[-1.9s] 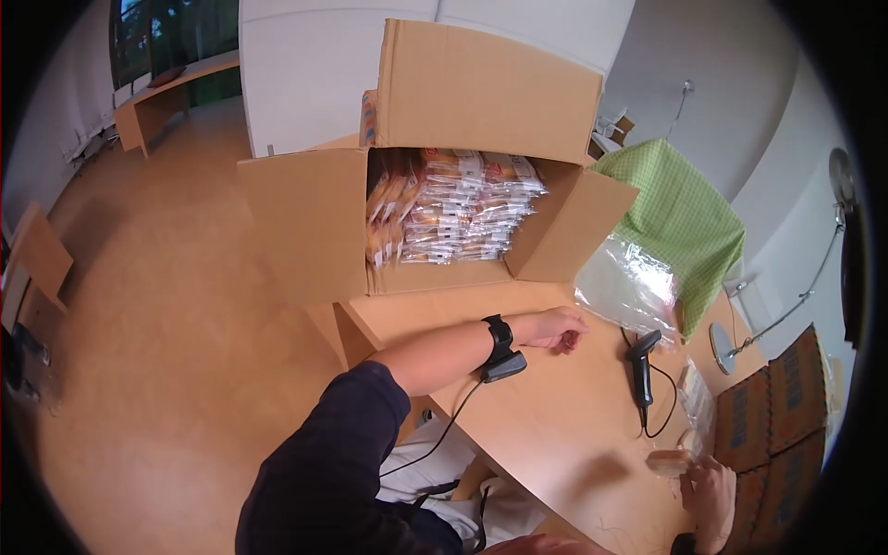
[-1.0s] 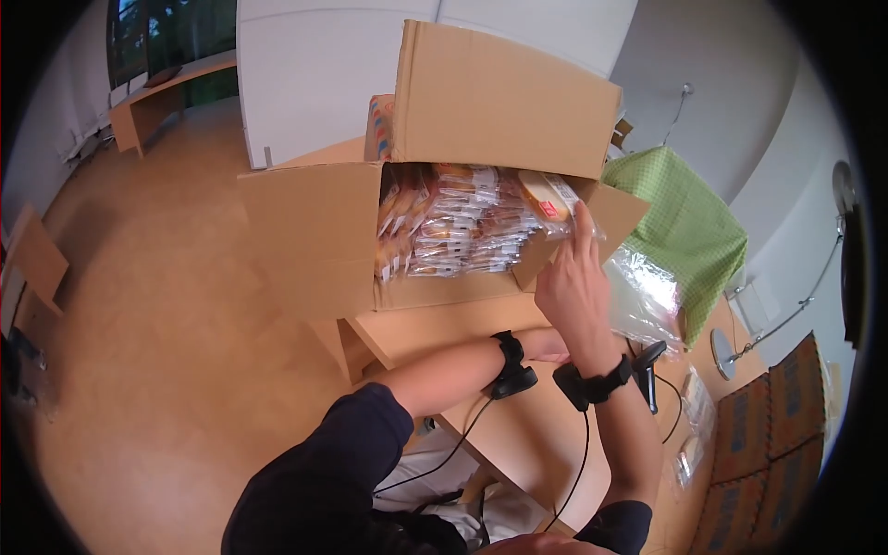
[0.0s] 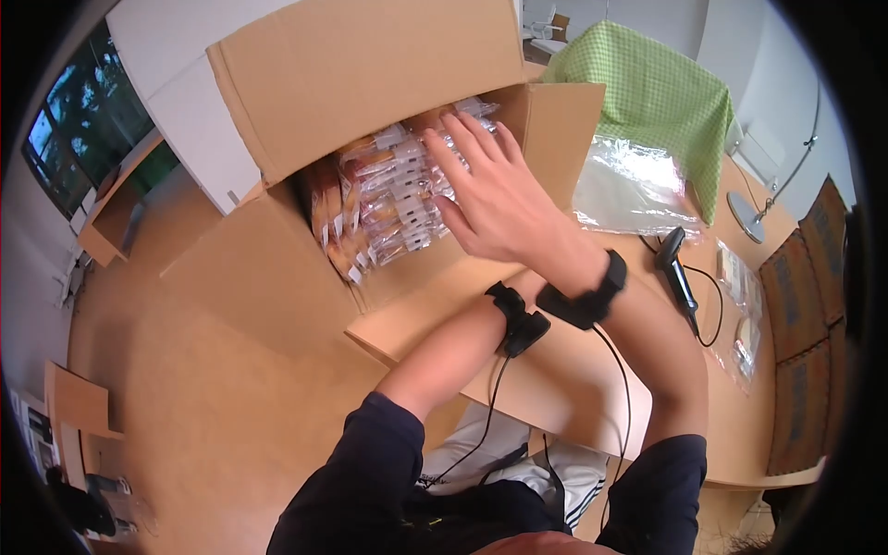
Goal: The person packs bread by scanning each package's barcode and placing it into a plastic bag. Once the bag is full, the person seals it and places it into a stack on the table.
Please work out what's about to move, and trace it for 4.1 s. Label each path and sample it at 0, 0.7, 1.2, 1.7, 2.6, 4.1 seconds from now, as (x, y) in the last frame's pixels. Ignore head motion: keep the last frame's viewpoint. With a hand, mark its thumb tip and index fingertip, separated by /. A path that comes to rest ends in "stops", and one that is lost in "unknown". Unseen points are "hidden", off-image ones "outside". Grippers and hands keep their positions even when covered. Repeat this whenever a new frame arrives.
right hand: (448, 198)/(443, 142) (768, 497)/(761, 512) outside (740, 523)/(696, 530) (731, 499)/(612, 520) (741, 352)/(748, 355)

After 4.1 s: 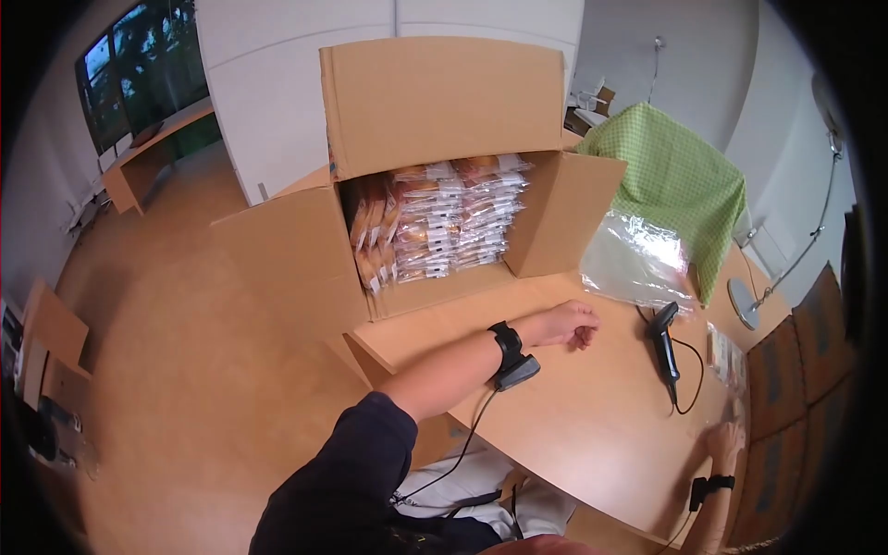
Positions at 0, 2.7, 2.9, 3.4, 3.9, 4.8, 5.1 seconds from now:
wrapped bread slice: (733, 413) (427, 171) stops
wrapped bread slice: (719, 352) (719, 352) (719, 352) (719, 352) (719, 352) (725, 375) (730, 420)
right hand: (717, 426)/(724, 429) (483, 279)/(475, 241) (613, 362)/(614, 333) (713, 446)/(713, 450) (704, 405)/(708, 395) (710, 409)/(720, 372) (721, 450)/(724, 434)

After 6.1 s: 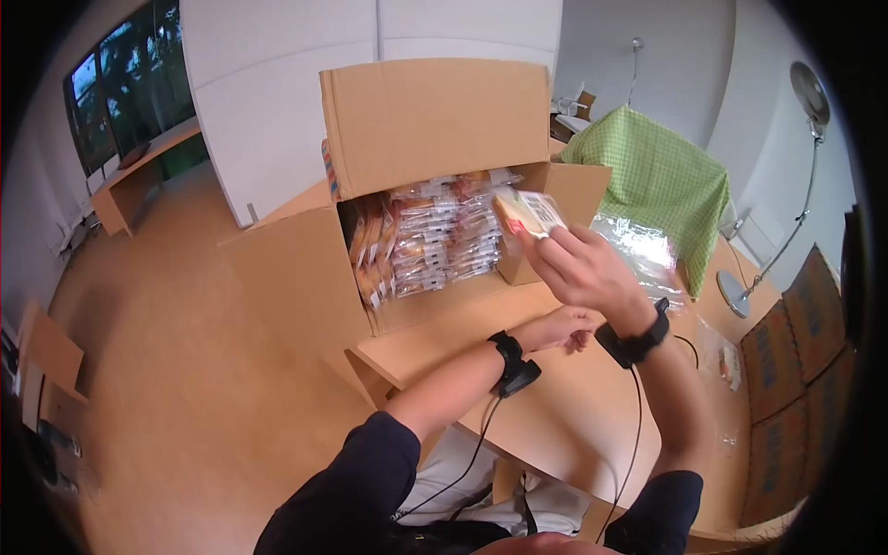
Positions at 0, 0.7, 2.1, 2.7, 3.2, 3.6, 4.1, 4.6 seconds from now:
wrapped bread slice: (529, 215) (481, 182) (486, 173) stops
clear plastic zip bag: (721, 391) (721, 391) (719, 385) (722, 387) (723, 382) (722, 382) (725, 371) (725, 365)
right hand: (550, 260)/(526, 230) (502, 197)/(501, 190) (709, 446)/(710, 440) (707, 436)/(706, 431) (706, 427)/(708, 416) (709, 426)/(717, 409) (710, 390)/(710, 386) (715, 365)/(727, 362)

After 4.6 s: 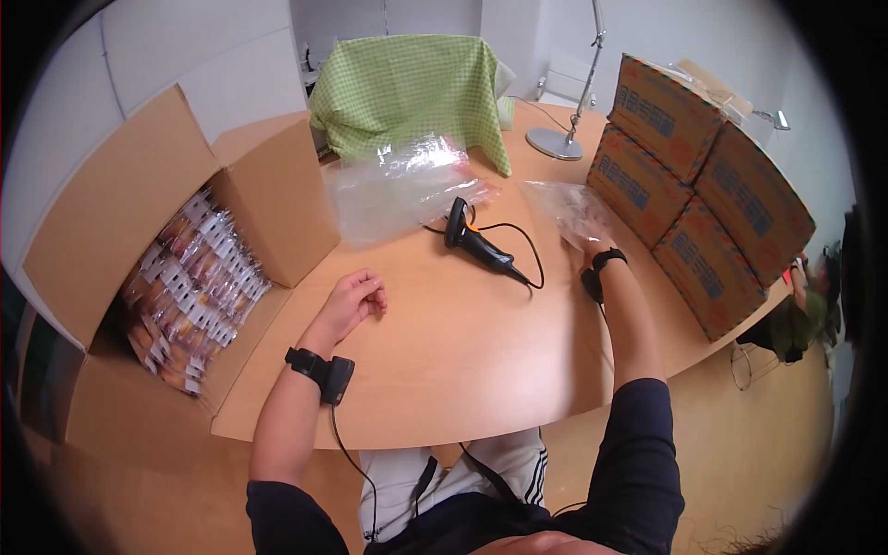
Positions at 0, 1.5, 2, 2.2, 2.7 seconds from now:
wrapped bread slice: (590, 215) (591, 355) (264, 341) (189, 328) (139, 299)
clear plastic zip bag: (574, 218) (547, 370) (608, 359) (608, 359) (568, 292)
left hand: (377, 279)/(379, 288) (424, 343)/(436, 342) (279, 358)/(298, 326) (184, 348)/(199, 341) (130, 305)/(137, 315)
right hand: (565, 223)/(578, 211) (639, 358)/(639, 348) (367, 405)/(331, 392) (446, 338)/(426, 320) (593, 267)/(619, 253)

